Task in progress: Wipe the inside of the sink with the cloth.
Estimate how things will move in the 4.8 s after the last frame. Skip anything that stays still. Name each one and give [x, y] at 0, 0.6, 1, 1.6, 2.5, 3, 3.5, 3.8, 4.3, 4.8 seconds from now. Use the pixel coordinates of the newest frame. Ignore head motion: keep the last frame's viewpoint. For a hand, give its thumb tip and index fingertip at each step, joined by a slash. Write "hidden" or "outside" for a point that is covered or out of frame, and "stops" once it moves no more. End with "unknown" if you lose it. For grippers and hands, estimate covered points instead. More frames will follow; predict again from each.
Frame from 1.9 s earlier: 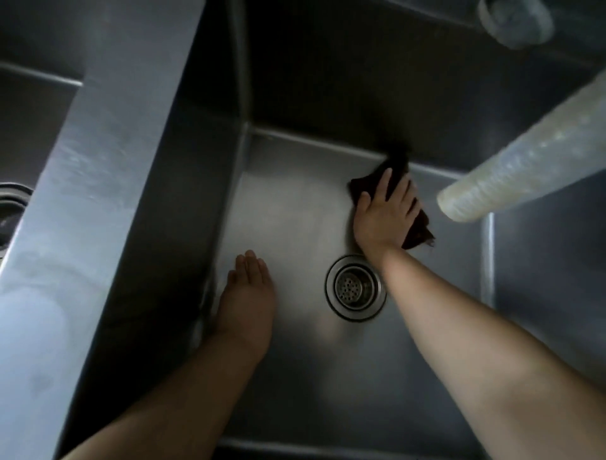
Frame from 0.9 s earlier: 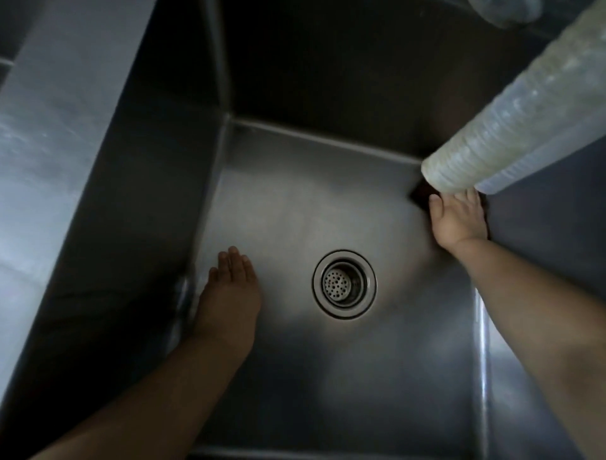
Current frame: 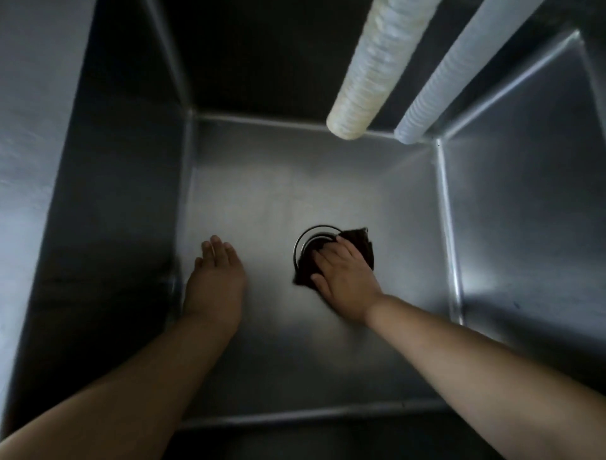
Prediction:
dark brown cloth: [333, 256] [339, 254] [342, 259] [341, 259] [346, 264] [340, 301] [322, 326] [412, 274] [275, 361] [359, 362]
left hand: [235, 294]/[227, 237] [296, 281]/[319, 238] [294, 282]/[315, 240] [295, 282]/[315, 242] [289, 285]/[316, 247] [275, 317]/[307, 251] [257, 299]/[295, 236] [254, 316]/[295, 241] stops
right hand: [311, 275]/[312, 249] [313, 271]/[314, 243] [309, 269]/[314, 254] [314, 267]/[311, 263] [324, 267]/[326, 252] [333, 327]/[335, 311] [326, 367]/[300, 326] [404, 307]/[397, 265] [287, 405]/[252, 384] [367, 398]/[335, 372]

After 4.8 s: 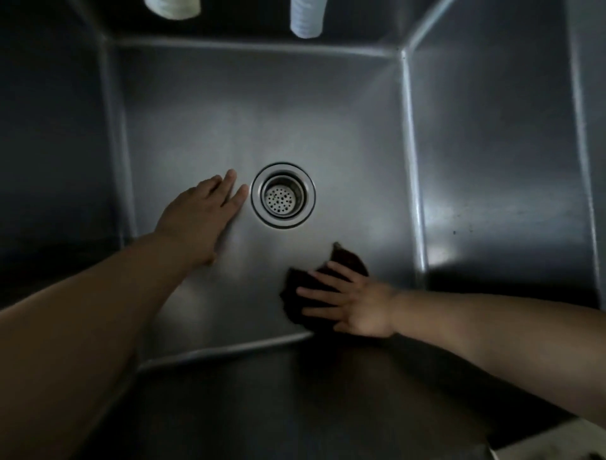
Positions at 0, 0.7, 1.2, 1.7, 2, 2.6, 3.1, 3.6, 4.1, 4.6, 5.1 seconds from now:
dark brown cloth: [324, 292] [381, 108] [383, 270] [368, 269] [365, 150] [258, 240] [338, 137] [277, 271] [212, 104] [190, 184] [233, 83]
left hand: [215, 258]/[245, 180] [222, 234]/[250, 177] [217, 243]/[250, 178] [223, 228]/[250, 175] [221, 239]/[251, 177] [185, 240]/[168, 179] [192, 271]/[161, 193] [150, 149]/[132, 132] [27, 48]/[50, 30] [14, 49]/[35, 53] [121, 90]/[113, 82]
right hand: [332, 322]/[302, 302] [361, 126]/[373, 95] [349, 285]/[387, 258] [320, 263]/[367, 247] [328, 178]/[342, 137] [250, 281]/[235, 245] [309, 166]/[312, 127] [268, 321]/[244, 277] [182, 141]/[173, 96] [162, 227]/[154, 182] [214, 122]/[213, 73]

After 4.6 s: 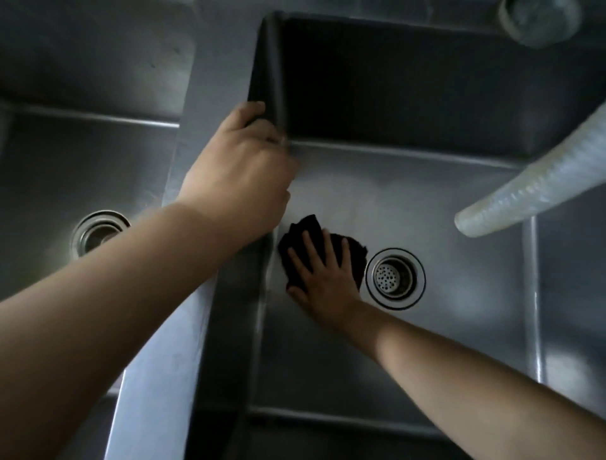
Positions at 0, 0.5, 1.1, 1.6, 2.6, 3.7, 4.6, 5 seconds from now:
dark brown cloth: [320, 256] [373, 183] [503, 221] [504, 386] [296, 380] [506, 414] outside outside
left hand: [283, 184]/[285, 180] [328, 207]/[318, 196] [371, 271]/[364, 254] [284, 277]/[268, 261] [282, 269]/[254, 278] [283, 261]/[257, 276] [296, 346]/[292, 307] unknown
right hand: [292, 288]/[293, 250] [351, 211]/[356, 173] [472, 233]/[487, 203] [450, 415]/[498, 372] [271, 426]/[256, 405] [504, 436]/[496, 434] outside outside

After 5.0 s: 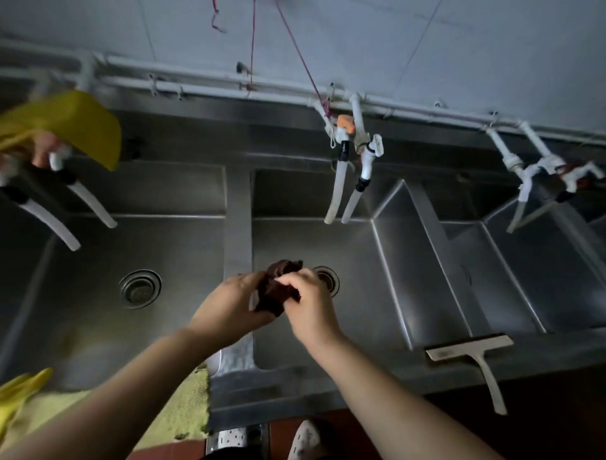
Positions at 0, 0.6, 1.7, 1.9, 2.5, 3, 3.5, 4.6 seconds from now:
dark brown cloth: [276, 286] [220, 335] outside outside [147, 301] [171, 296] [182, 232] [201, 245]
left hand: [275, 310]/[273, 276] [201, 343]/[206, 320] outside outside [92, 294]/[96, 280] [25, 281]/[36, 273] [51, 291]/[62, 281] [101, 312]/[117, 278]
right hand: [287, 298]/[275, 284] [254, 332]/[231, 299] outside [14, 356]/outside [163, 289]/[183, 264] [152, 302]/[160, 278] [163, 233]/[170, 216] [181, 248]/[194, 229]

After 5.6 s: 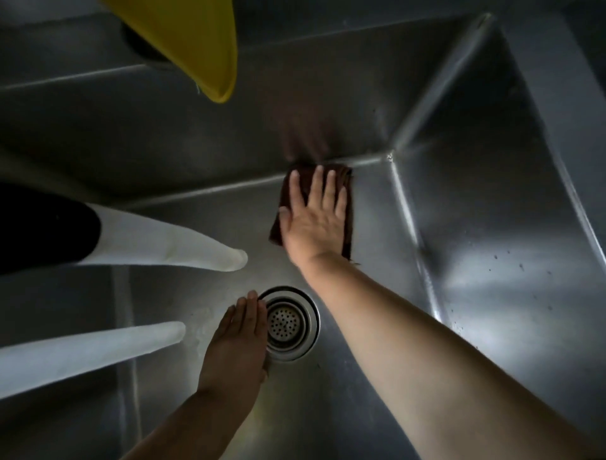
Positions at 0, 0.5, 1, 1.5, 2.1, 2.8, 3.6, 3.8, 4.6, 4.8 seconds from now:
dark brown cloth: [314, 211] [368, 216] [328, 271] [335, 393] [228, 296] [341, 359] [346, 355] [343, 358] [237, 239] [205, 243]
left hand: [239, 433]/[244, 338] [243, 430]/[244, 338] [265, 360]/[259, 292] [215, 386]/[186, 320] [175, 401]/[123, 345] [272, 397]/[251, 362] [299, 344]/[307, 331] [268, 367]/[279, 332] outside outside
right hand: [283, 208]/[297, 174] [340, 224]/[343, 190] [301, 290]/[291, 254] [323, 429]/[295, 389] [209, 315]/[189, 280] [332, 374]/[332, 316] [339, 355]/[340, 310] [338, 359]/[338, 311] [215, 264]/[214, 215] [181, 266]/[168, 228]

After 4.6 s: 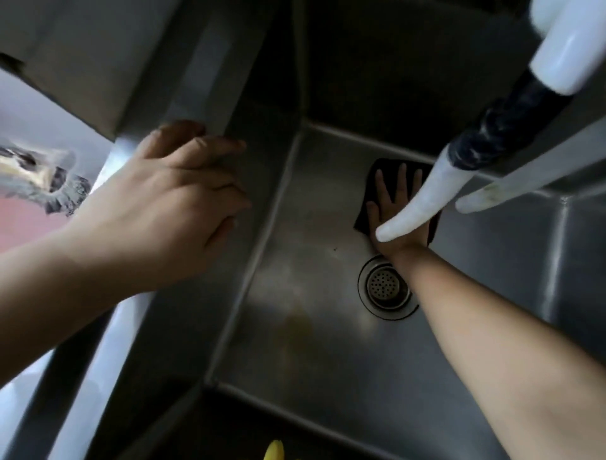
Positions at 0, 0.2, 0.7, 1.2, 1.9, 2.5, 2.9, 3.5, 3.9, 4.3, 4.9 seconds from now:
dark brown cloth: [398, 199] [367, 189] [333, 192] [311, 200] [306, 319] [264, 330] [276, 367] [373, 383] [373, 278] [421, 281] [406, 292]
left hand: [236, 210]/[246, 206] [233, 207]/[241, 208] [232, 186]/[240, 185] [225, 188]/[230, 183] [166, 250]/[186, 210] [163, 245]/[184, 212] [168, 251]/[182, 217] [275, 315]/[273, 304] [322, 316]/[321, 304] [350, 317]/[377, 280] [350, 313]/[380, 285]
right hand: [370, 209]/[386, 171] [337, 197]/[346, 162] [316, 207]/[307, 179] [284, 213]/[282, 180] [312, 351]/[280, 324] [256, 367]/[234, 333] [275, 401]/[242, 387] [375, 442]/[336, 400] [365, 307]/[357, 273] [411, 306]/[400, 287] [394, 301]/[373, 284]

